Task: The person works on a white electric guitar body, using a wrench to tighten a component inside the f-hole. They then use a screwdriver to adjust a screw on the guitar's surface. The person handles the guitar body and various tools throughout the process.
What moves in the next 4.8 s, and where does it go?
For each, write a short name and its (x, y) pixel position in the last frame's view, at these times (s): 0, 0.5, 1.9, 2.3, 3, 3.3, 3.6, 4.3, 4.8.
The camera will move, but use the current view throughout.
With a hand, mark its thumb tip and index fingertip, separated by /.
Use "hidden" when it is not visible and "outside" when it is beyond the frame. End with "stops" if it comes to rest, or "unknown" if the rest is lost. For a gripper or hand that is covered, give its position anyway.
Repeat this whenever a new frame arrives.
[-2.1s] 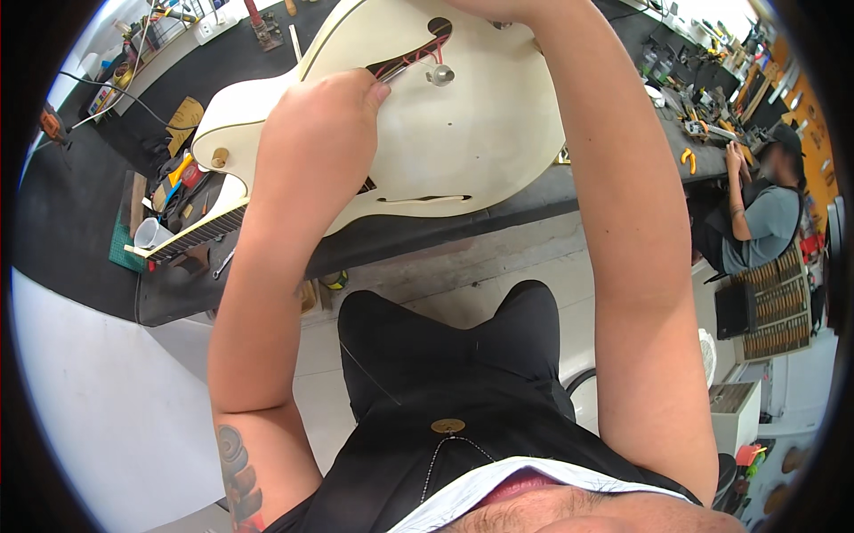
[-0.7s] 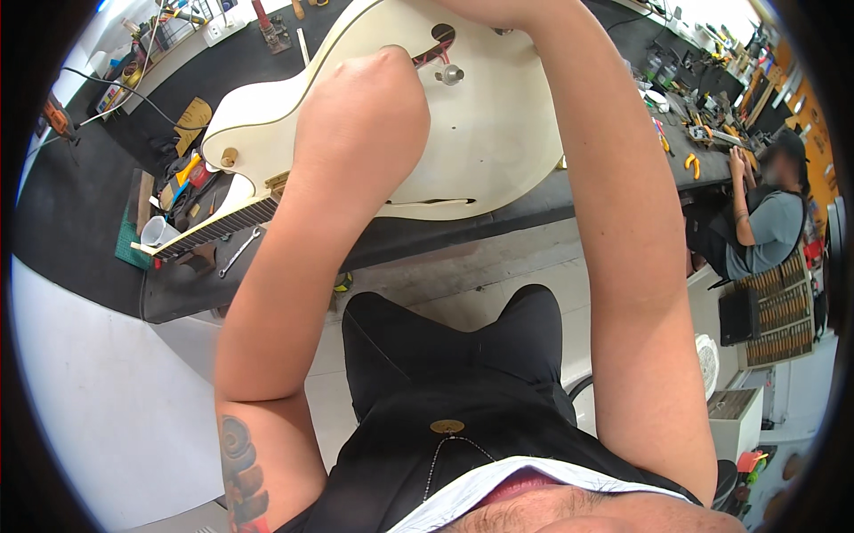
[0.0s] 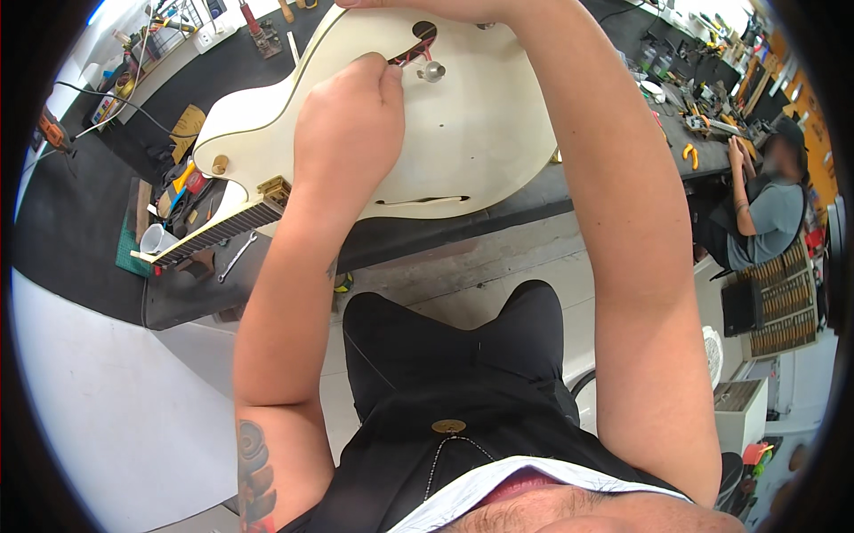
silver potentiometer with red wires: (432, 72) (432, 72) (423, 61) (420, 54) (415, 48) stops
left hand: (395, 67)/(380, 89) (388, 73)/(375, 95) (388, 78)/(373, 103) (382, 88)/(376, 102) (375, 99)/(374, 108) (390, 85)/(370, 105) (391, 74)/(373, 96) (397, 69)/(378, 100) (393, 72)/(378, 101)

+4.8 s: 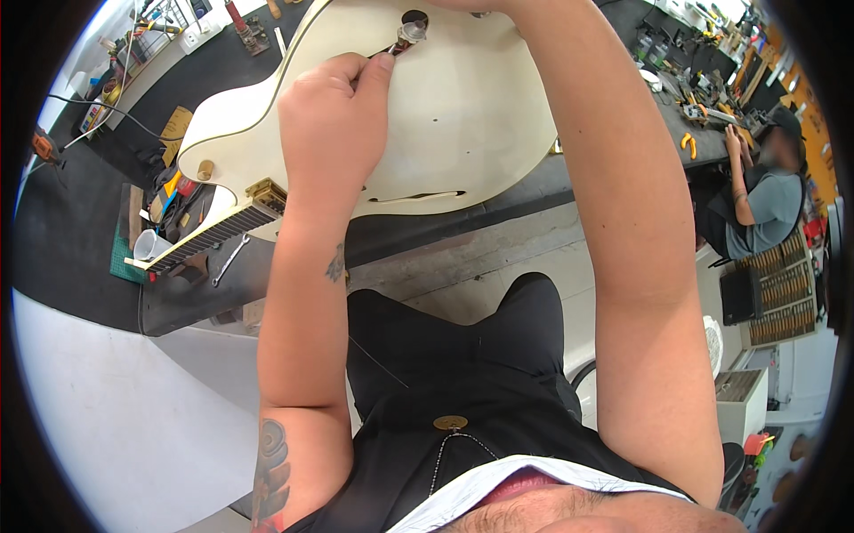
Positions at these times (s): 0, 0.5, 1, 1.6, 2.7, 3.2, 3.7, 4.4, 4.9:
white hollow-body electric guitar: (407, 117) (379, 129) (385, 115) stops
metal tweezers: (394, 51) (391, 87) hidden hidden hidden hidden hidden hidden hidden
left hand: (388, 61)/(373, 92) (347, 98)/(333, 126) (187, 283)/(189, 272) (253, 251)/(254, 250) (239, 262)/(229, 244) (244, 258)/(235, 247) (242, 259)/(231, 248) (241, 261)/(232, 250) (240, 267)/(230, 255)
right hand: outside (312, 5)/outside outside (618, 203)/(616, 201) (548, 110)/(544, 106) (543, 100)/(542, 97) (556, 133)/(555, 130) (568, 128)/(567, 127) (580, 95)/(576, 94)

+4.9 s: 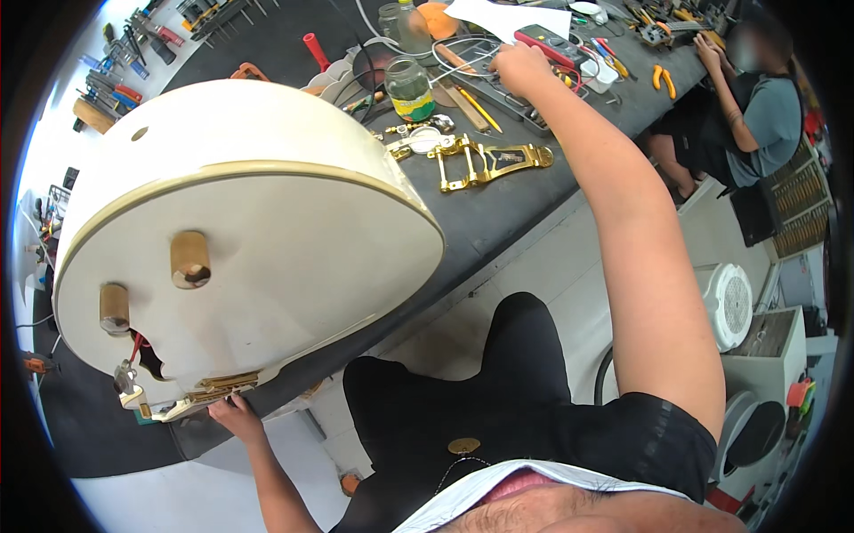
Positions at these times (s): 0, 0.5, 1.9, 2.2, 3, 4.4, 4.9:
small black screwdriver: hidden (503, 29) (431, 167) (431, 169) (418, 178) (400, 182) (408, 179)
left hand: (232, 395)/(219, 387) (232, 390)/(221, 385) (49, 220)/(71, 178) (46, 221)/(73, 175) (48, 217)/(79, 171) (53, 216)/(82, 179) (54, 211)/(82, 179)
right hand: (505, 70)/(500, 69) (492, 31)/(490, 23) (453, 164)/(448, 159) (447, 172)/(451, 161) (433, 174)/(453, 166) (425, 169)/(444, 165) (438, 172)/(448, 172)

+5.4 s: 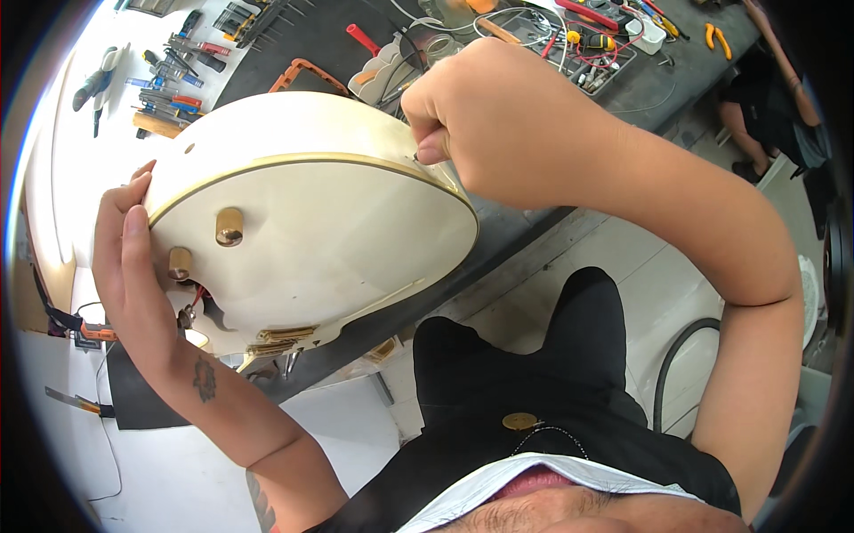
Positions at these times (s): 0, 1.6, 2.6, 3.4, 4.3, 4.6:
white hollow-body electric guitar: (307, 232) (240, 319) (294, 293) (324, 252) (283, 287) (278, 296)
metal tweezers: (291, 362) (291, 362) (291, 362) (293, 356) (226, 308) (219, 287)
long thin guide wire: hidden (380, 444) (382, 459) (399, 447) stops
left hand: (131, 206)/(154, 184) (227, 341)/(218, 333) (251, 329)/(248, 326) (285, 369)/(286, 364) (225, 331)/(244, 323) (220, 308)/(230, 299)
right hand: (444, 141)/(455, 141) (210, 273)/(142, 155) (211, 225)/(178, 131) (239, 136)/(208, 72) (213, 216)/(182, 119) (205, 227)/(179, 124)

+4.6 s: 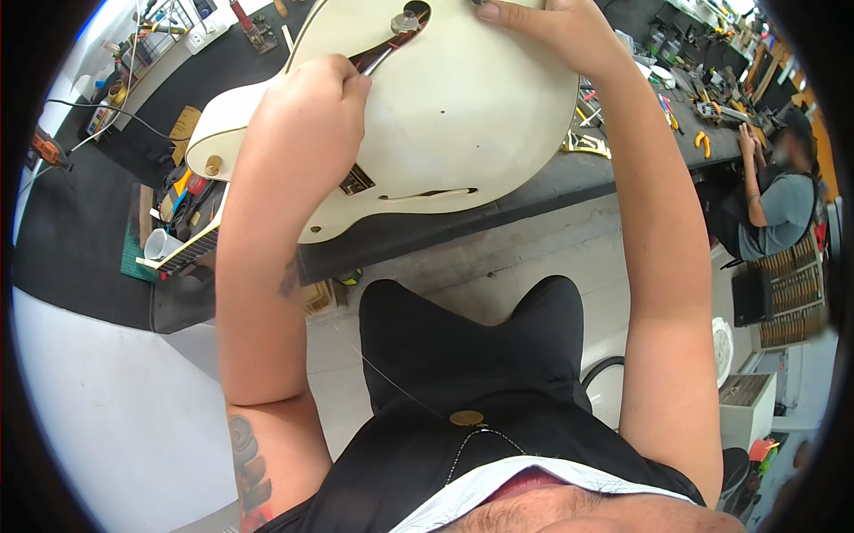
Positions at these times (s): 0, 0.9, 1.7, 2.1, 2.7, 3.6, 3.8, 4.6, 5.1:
white hollow-body electric guitar: (407, 117) (407, 118) (409, 118) (410, 119) (392, 141) (391, 128) (392, 123) (413, 110) (410, 114)
metal tweezers: (376, 63) (387, 53) (395, 48) (397, 49) (316, 159) (266, 259) stops
silver open-end wrench: (235, 263) (235, 263) (235, 263) (235, 263) (235, 263) (249, 246) (237, 257) (380, 62) (387, 59)
left hand: (363, 79)/(347, 91) (378, 60)/(363, 82) (384, 58)/(383, 101) (382, 62)/(376, 102) (243, 268)/(245, 267) (245, 255)/(240, 257) (234, 270)/(235, 274) (360, 87)/(352, 85) (390, 72)/(365, 87)
right hand: (473, 10)/outside (472, 12)/outside (475, 9)/outside (475, 8)/outside (498, 14)/outside (480, 7)/outside (475, 8)/outside (494, 10)/outside (449, 25)/outside

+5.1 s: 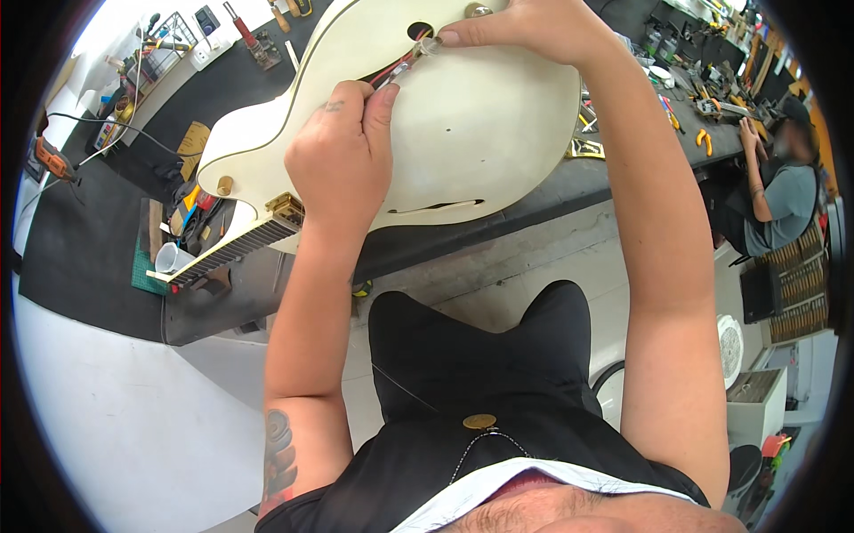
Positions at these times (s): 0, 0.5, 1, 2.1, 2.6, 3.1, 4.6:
white hollow-body electric guitar: (414, 131) (413, 130) (405, 133) (431, 133) (424, 138) (417, 144) (425, 135)
silver open-end wrench: (390, 79) (381, 75) (336, 142) (378, 77) (395, 120) (413, 114) (416, 106)
long thin guide wire: (396, 384) (396, 384) (376, 379) (393, 382) (401, 388) (411, 380) (466, 350)
left hand: (393, 90)/(369, 105) (381, 86)/(365, 106) (354, 141)/(338, 156) (396, 70)/(393, 78) (390, 93)/(383, 78) (379, 84)/(389, 70) (380, 63)/(374, 61)

